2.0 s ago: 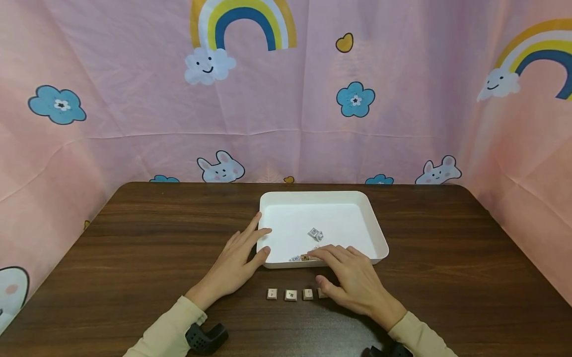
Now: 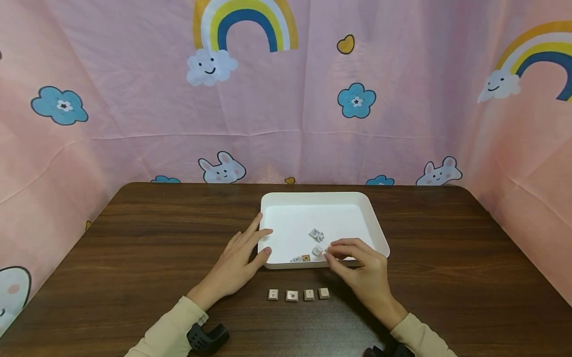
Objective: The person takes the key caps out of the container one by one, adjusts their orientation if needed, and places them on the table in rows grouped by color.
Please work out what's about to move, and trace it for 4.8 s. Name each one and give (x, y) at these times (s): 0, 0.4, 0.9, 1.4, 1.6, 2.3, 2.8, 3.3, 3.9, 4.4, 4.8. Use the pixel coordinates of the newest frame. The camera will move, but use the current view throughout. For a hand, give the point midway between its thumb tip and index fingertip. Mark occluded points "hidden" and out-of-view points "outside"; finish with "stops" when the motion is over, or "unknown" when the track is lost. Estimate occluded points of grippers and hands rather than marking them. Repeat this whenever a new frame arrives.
pale pink key cap: (327, 251) (331, 249) (338, 255) (341, 272) (340, 279) (340, 288) stops
right hand: (319, 253) (324, 252) (331, 261) (332, 276) (332, 283) (329, 290) (329, 289) (329, 289) (332, 276) (312, 263) (300, 262)

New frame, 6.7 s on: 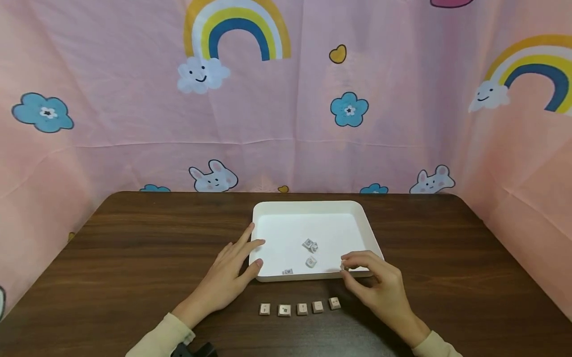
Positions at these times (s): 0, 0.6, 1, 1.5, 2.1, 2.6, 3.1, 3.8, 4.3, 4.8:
pale pink key cap: (344, 268) (352, 270) (355, 270) (353, 273) (354, 286) (351, 294) (350, 297) stops
right hand: (333, 267) (339, 271) (346, 273) (344, 275) (344, 288) (342, 297) (341, 303) (340, 306) (340, 305) (340, 301)

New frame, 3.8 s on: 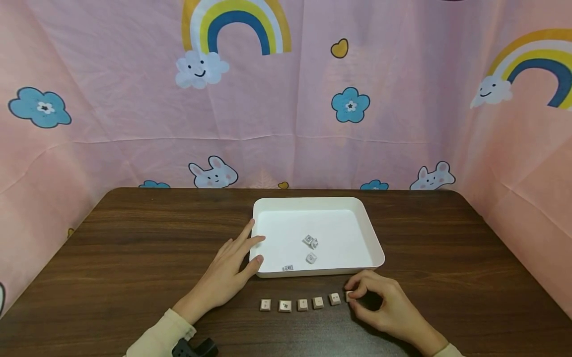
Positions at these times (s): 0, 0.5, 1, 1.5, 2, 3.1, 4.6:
right hand: (340, 303) (340, 302) (340, 297) (357, 278) (357, 254) (332, 231) (331, 238)

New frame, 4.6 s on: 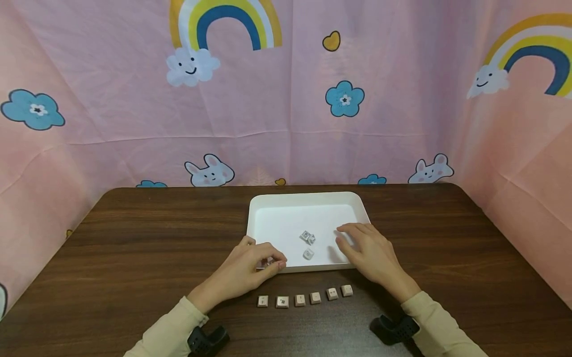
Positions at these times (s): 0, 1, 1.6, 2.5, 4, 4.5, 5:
white key cap: (283, 263) (285, 263) (279, 262) (259, 294) (260, 325) stops
left hand: (276, 264) (278, 265) (276, 265) (257, 295) (251, 303) (244, 260) (249, 241)

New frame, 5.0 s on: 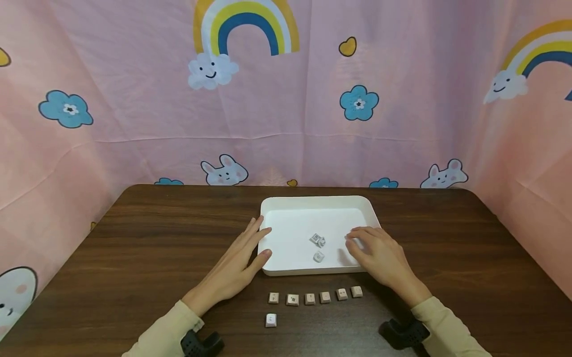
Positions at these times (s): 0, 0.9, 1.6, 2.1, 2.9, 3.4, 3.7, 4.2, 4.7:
white key cap: (321, 242) (321, 242) (323, 249) (329, 252) (336, 240) (333, 244) (323, 253) (307, 271) (292, 310)
right hand: (338, 239) (315, 240) (315, 253) (322, 260) (325, 244) (321, 249) (310, 256) (296, 273) (282, 312)

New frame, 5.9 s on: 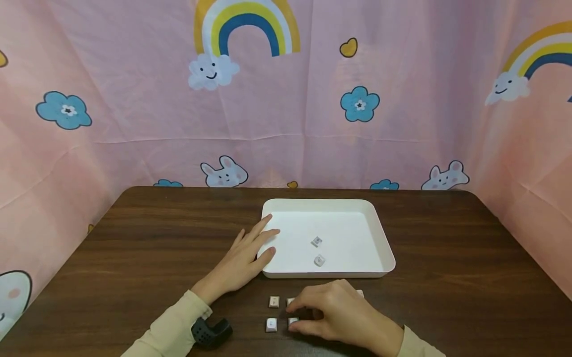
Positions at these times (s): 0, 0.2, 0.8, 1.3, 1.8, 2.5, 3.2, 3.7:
white key cap: (319, 260) (319, 260) (319, 260) (320, 268) (323, 269) (331, 275) (311, 327) (312, 327)
right hand: (279, 319) (292, 286) (308, 259) (310, 269) (313, 270) (320, 278) (300, 331) (301, 330)

